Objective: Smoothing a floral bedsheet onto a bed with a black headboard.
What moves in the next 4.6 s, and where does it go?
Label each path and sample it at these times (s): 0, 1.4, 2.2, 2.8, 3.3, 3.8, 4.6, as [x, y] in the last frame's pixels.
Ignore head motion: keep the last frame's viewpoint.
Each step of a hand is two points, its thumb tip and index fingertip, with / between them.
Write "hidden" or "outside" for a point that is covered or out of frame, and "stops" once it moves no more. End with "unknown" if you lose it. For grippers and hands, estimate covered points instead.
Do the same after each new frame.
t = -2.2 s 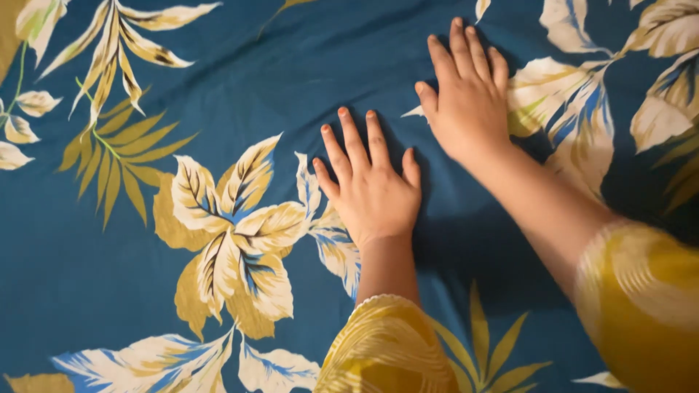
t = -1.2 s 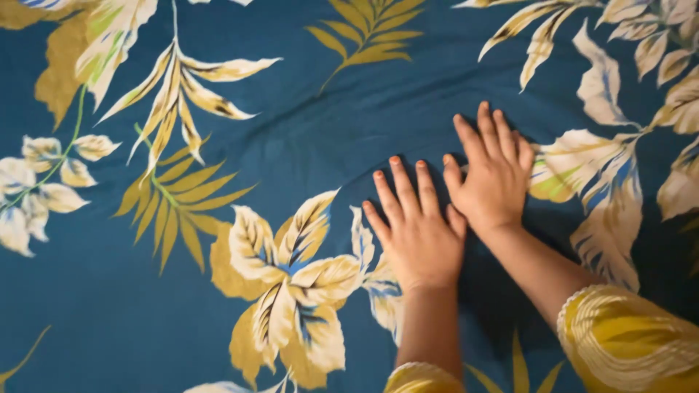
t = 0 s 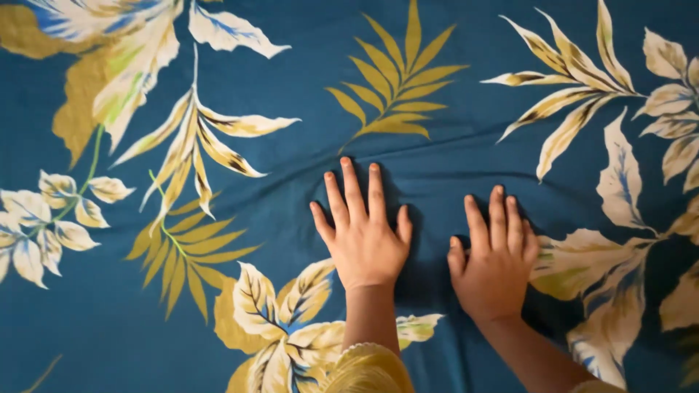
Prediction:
blue floral bedsheet: [382, 207] [378, 214] [379, 204] [374, 178] [362, 165] [372, 161] [316, 109]
left hand: [403, 207]/[372, 164] [390, 124]/[362, 74] [376, 88]/[361, 42] [380, 49]/[367, 4] [379, 43]/outside [370, 19]/outside [257, 33]/outside

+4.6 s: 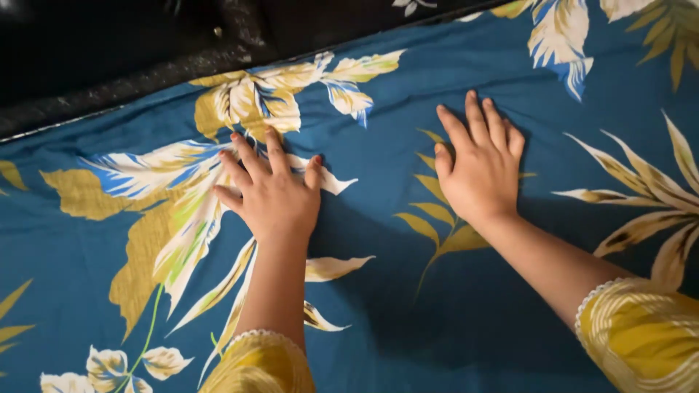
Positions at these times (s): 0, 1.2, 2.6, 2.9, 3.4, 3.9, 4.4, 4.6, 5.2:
blue floral bedsheet: [382, 229] [369, 219] [466, 186] [473, 186] [458, 206] [495, 188] [579, 192] [587, 190] [571, 190]
left hand: [317, 158]/[267, 128] [431, 154]/[380, 125] [428, 158]/[387, 125] [424, 158]/[383, 125] [547, 153]/[516, 116] [552, 148]/[521, 112] [554, 155]/[520, 114] [553, 154]/[522, 114] [549, 156]/[516, 115]
right hand: [442, 146]/[445, 107] [444, 144]/[446, 104] [555, 68]/[591, 30] [591, 113]/[627, 76] [558, 142]/[596, 101] [555, 97]/[590, 49] [667, 325]/[655, 267] [645, 198]/[655, 144] [636, 98]/[666, 60]

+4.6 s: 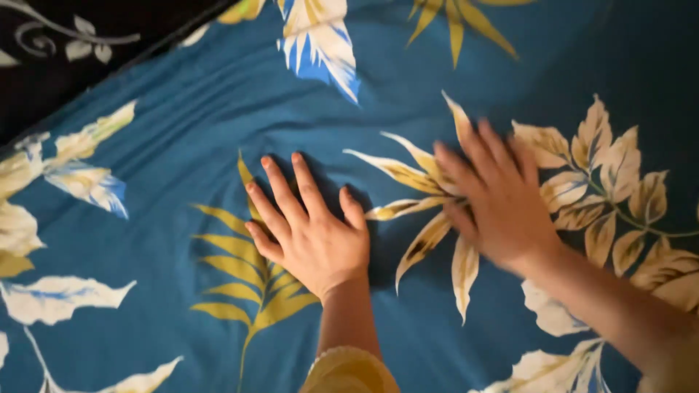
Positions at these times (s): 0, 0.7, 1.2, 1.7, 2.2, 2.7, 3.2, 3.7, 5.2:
blue floral bedsheet: [382, 218] [366, 223] [367, 209] [397, 302] [472, 322] [479, 322] [477, 303] [496, 297] [624, 103]
left hand: [342, 186]/[290, 155] [340, 188]/[289, 154] [340, 183]/[290, 150] [379, 212]/[332, 174] [579, 286]/[553, 237] [584, 265]/[557, 214] [585, 268]/[562, 214] [586, 273]/[583, 222] [673, 174]/[663, 117]
right hand: [446, 203]/[440, 146] [414, 95]/[427, 47] [470, 163]/[501, 115] [501, 180]/[521, 139] [591, 270]/[625, 234] unknown

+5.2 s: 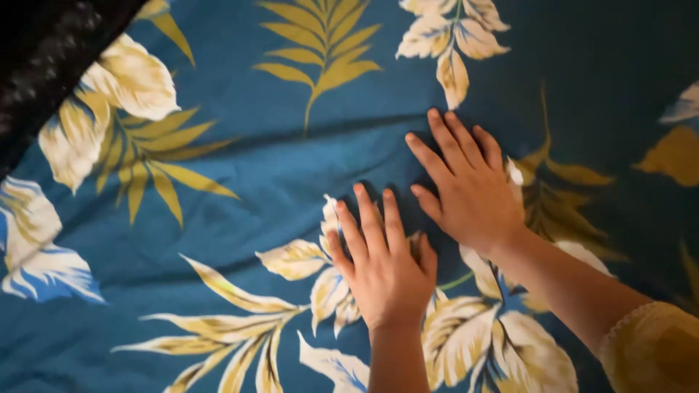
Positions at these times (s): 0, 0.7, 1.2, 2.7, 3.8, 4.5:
blue floral bedsheet: [349, 191] [319, 171] [330, 162] [328, 58] [308, 50] [316, 27]
left hand: [421, 235]/[385, 192] [398, 191]/[360, 144] [309, 41]/outside outside outside outside
right hand: [415, 188]/[411, 138] [376, 81]/[375, 24] unknown

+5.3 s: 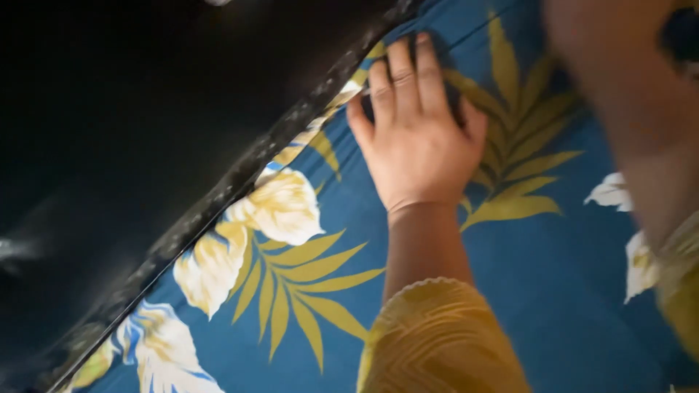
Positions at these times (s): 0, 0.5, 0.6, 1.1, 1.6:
blue floral bedsheet: [470, 235] [388, 259] [385, 257] [377, 227] [476, 232]
left hand: [462, 99]/[415, 35] [459, 96]/[410, 43] [460, 97]/[411, 44] [454, 92]/[415, 33] [469, 92]/[428, 26]
right hand: [491, 70]/outside [470, 96]/[422, 34] [470, 95]/[422, 34] [476, 75]/[444, 9] unknown

